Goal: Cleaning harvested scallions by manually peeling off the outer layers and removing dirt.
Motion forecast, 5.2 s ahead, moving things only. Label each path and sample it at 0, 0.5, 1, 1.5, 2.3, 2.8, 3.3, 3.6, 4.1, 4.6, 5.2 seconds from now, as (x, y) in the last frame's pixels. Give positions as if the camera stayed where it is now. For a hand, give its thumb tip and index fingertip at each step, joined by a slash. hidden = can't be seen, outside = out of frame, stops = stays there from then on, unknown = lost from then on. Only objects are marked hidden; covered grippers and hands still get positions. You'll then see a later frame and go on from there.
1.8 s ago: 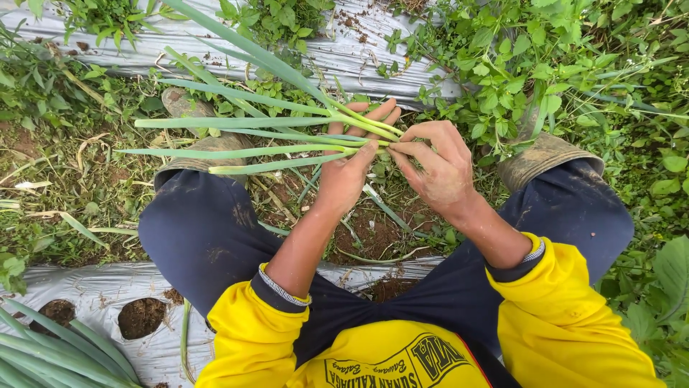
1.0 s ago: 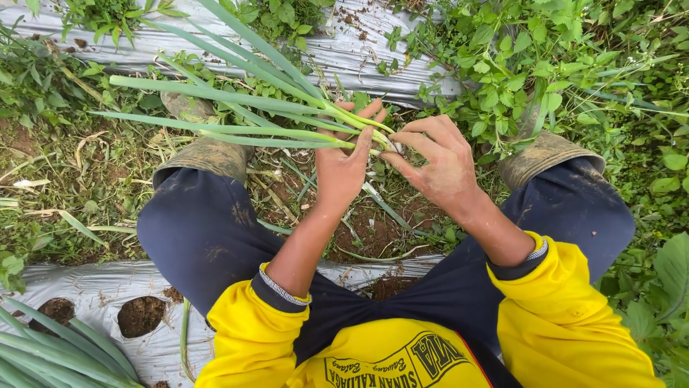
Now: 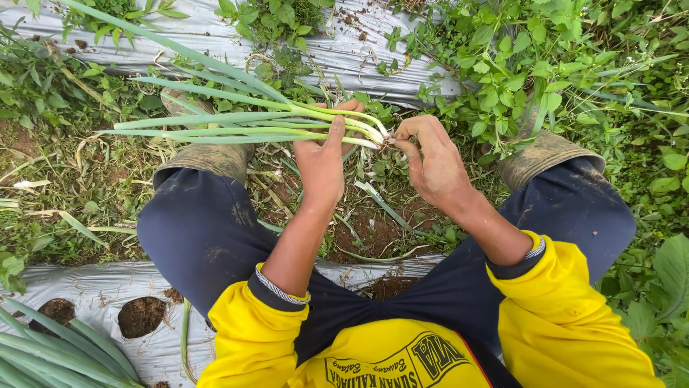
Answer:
small scallion bunch with slender leaves: (269, 116) (269, 120) (279, 108) (291, 104) (271, 105) (43, 330) outside outside hidden hidden hidden
left hand: (337, 120)/(329, 107) (331, 120)/(324, 111) (339, 127)/(333, 102) (338, 139)/(344, 113) (297, 160)/(298, 84) (96, 333)/(36, 350) outside outside (177, 216)/(117, 189) (323, 103)/(318, 64) (347, 171)/(343, 125)
right hand: (401, 135)/(398, 138) (436, 106)/(415, 110) (391, 168)/(385, 154) (398, 190)/(387, 181) (394, 150)/(395, 146) (394, 172)/(396, 163) (387, 182)/(388, 174) (387, 186)/(387, 176) (380, 164)/(379, 164) (393, 105)/(398, 108) outside

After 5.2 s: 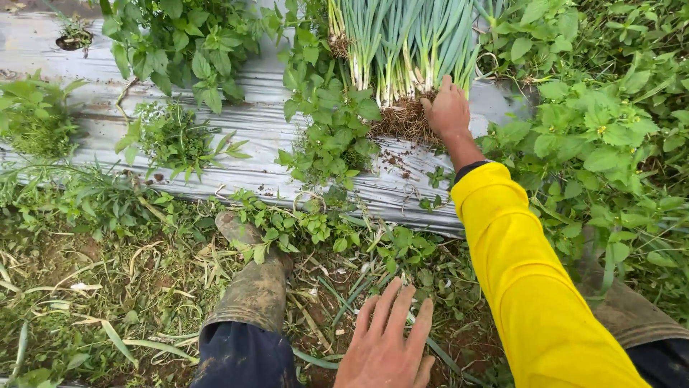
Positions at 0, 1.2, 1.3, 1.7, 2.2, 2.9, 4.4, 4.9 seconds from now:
large scallion bunch with thick leaves and curved stems: (458, 59) (450, 220) (454, 235) (423, 260) (383, 274) (379, 289) (380, 282) (382, 284)
left hand: (431, 359)/(428, 306) (432, 320)/(417, 290) (427, 310)/(421, 288) (399, 284)/(450, 279) (389, 298)/(436, 301) (444, 343)/(453, 311) (424, 334)/(450, 302) (416, 335)/(453, 314)
right hand: (426, 101)/(444, 81) (466, 297)/(465, 265) (469, 324)/(469, 280) outside/(445, 339) (488, 344)/(493, 339) (455, 371)/(457, 364) (451, 377)/(449, 365) (457, 367)/(442, 365)

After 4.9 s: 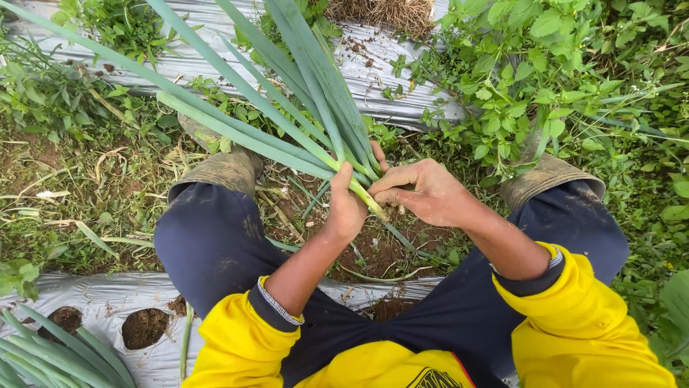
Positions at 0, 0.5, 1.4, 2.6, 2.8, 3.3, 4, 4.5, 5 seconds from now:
large scallion bunch with thick leaves and curved stems: (312, 124) (298, 118) (288, 113) (300, 121) (298, 119) (299, 120) (304, 118) (294, 118) (290, 119)
left hand: (341, 161)/(378, 150) (337, 152)/(363, 140) (369, 151)/(330, 127) (376, 146)/(327, 131) (372, 146)/(327, 131) (370, 149)/(329, 131) (380, 148)/(328, 131) (366, 143)/(342, 127) (361, 133)/(319, 129)
right hand: (383, 197)/(370, 196) (382, 195)/(377, 186) (400, 148)/(401, 143) (380, 155)/(381, 151) (382, 151)/(378, 147) (379, 162)/(383, 153) (393, 164)/(391, 162) (416, 137)/(405, 146) (384, 184)/(384, 166)

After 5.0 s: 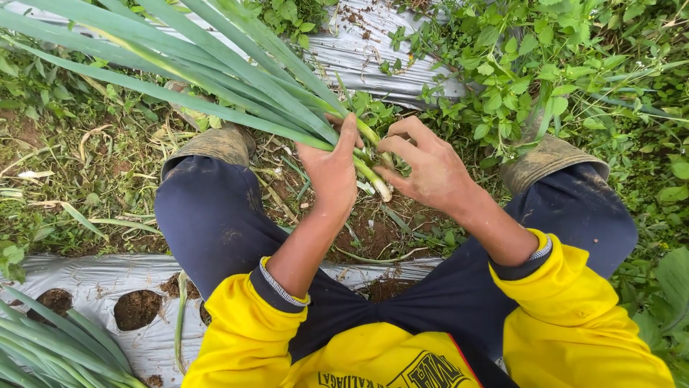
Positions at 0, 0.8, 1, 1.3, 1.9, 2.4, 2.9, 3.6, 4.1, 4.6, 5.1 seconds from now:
large scallion bunch with thick leaves and curved stems: (282, 99) (257, 96) (259, 95) (252, 95) (238, 97) (280, 91) (293, 112) (292, 118) (298, 120) (295, 114) (298, 110)
left hand: (356, 115)/(312, 111) (303, 97)/(281, 98) (304, 97)/(282, 100) (296, 97)/(277, 100) (270, 101)/(257, 93) (321, 114)/(313, 85) (374, 135)/(349, 89) (368, 154)/(338, 87) (375, 160)/(351, 89) (372, 157)/(345, 91) (374, 155)/(368, 109)
right hand: (380, 168)/(380, 149) (411, 193)/(410, 188) (415, 201)/(410, 197) (417, 197)/(414, 195) (415, 164)/(416, 158) (389, 175)/(389, 154) (380, 171)/(385, 157) (390, 161)/(385, 162) (386, 172)/(381, 172) (384, 176)/(384, 171) (389, 171)/(389, 173)

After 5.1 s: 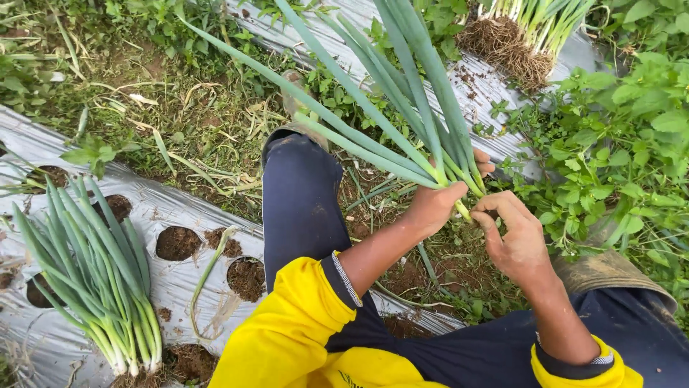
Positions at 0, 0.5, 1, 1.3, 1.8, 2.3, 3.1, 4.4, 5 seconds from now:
large scallion bunch with thick leaves and curved stems: (415, 127) (417, 126) (419, 126) (417, 126) (410, 125) (393, 119) (384, 108) (465, 49) (488, 28)
left hand: (467, 191)/(481, 149) (469, 184)/(474, 148) (472, 183)/(479, 148) (470, 180)/(470, 141) (464, 182)/(466, 141) (452, 172)/(464, 133) (475, 177)/(461, 143) (481, 112)/(466, 83) (507, 91)/(491, 73)
right hand: (475, 211)/(473, 213) (490, 213)/(487, 203) (482, 225)/(482, 209) (482, 218)/(485, 208) (494, 210)/(495, 203) (490, 195)/(491, 192) (478, 197)/(487, 190) (494, 158)/(488, 156) (514, 160)/(497, 165)

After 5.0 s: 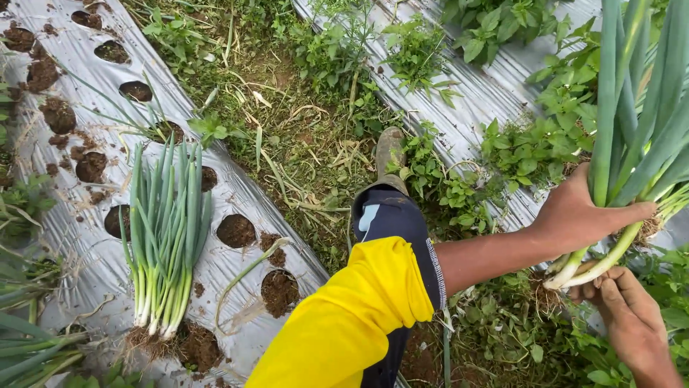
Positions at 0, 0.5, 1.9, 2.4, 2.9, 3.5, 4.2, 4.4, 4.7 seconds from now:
large scallion bunch with thick leaves and curved stems: (630, 151) (614, 140) (554, 136) (585, 166) (597, 178) (600, 185) (588, 172) (587, 165) (569, 164)
left hand: (646, 213)/(624, 190) (636, 205)/(612, 175) (561, 140)/(616, 136) (634, 224)/(611, 177) (635, 210)/(616, 195) (591, 175)/(615, 215) (586, 169)/(594, 174) (586, 169)/(592, 182) (594, 182)/(565, 145)
right hand: (607, 280)/(585, 278) (644, 273)/(641, 278) (603, 280)/(605, 273) (565, 280)/(593, 267) (584, 293)/(603, 266) (546, 302)/(556, 289) (549, 293)/(552, 283) stops

